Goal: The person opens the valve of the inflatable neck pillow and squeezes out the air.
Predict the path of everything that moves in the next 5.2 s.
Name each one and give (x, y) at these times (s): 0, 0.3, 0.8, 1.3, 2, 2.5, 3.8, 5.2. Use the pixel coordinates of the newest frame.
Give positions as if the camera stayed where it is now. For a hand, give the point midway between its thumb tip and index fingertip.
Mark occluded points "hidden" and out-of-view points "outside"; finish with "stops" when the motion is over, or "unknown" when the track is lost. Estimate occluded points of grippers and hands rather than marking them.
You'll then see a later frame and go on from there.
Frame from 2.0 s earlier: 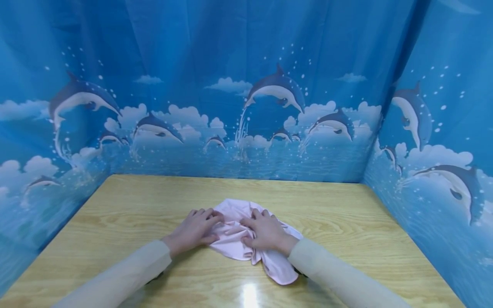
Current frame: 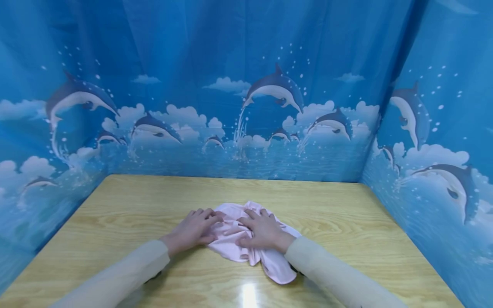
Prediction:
right hand: (236, 231) (239, 229) (242, 227) (232, 227) (237, 231) (240, 232) (234, 219) (234, 231)

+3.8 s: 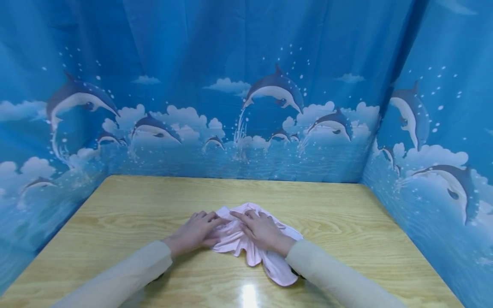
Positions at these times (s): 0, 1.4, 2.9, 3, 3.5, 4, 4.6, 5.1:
right hand: (234, 219) (234, 231) (252, 240) (252, 240) (253, 237) (259, 252) (262, 255) (253, 233)

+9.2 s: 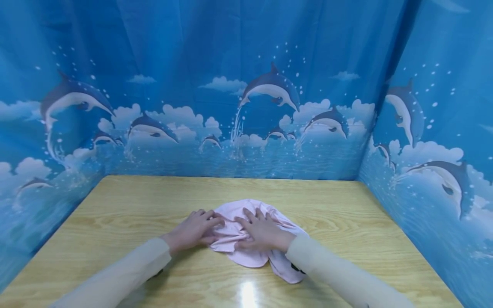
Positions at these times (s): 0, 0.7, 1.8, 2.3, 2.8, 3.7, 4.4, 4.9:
left hand: (222, 233) (220, 232) (221, 233) (224, 233) (219, 232) (215, 231) (213, 231) (211, 231)
right hand: (234, 231) (248, 235) (251, 234) (258, 234) (263, 232) (268, 227) (274, 227) (276, 228)

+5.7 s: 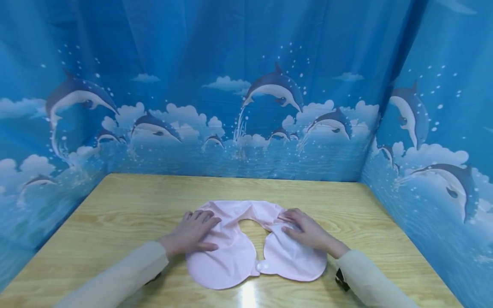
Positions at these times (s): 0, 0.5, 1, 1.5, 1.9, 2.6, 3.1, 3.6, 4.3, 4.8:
pink inflatable neck pillow: (253, 240) (252, 239) (251, 238) (251, 238) (249, 238) (246, 237) stops
right hand: (281, 222) (293, 212) (296, 211) (287, 218) (287, 218) (299, 216) (299, 216) (297, 215) (265, 243) (270, 244)

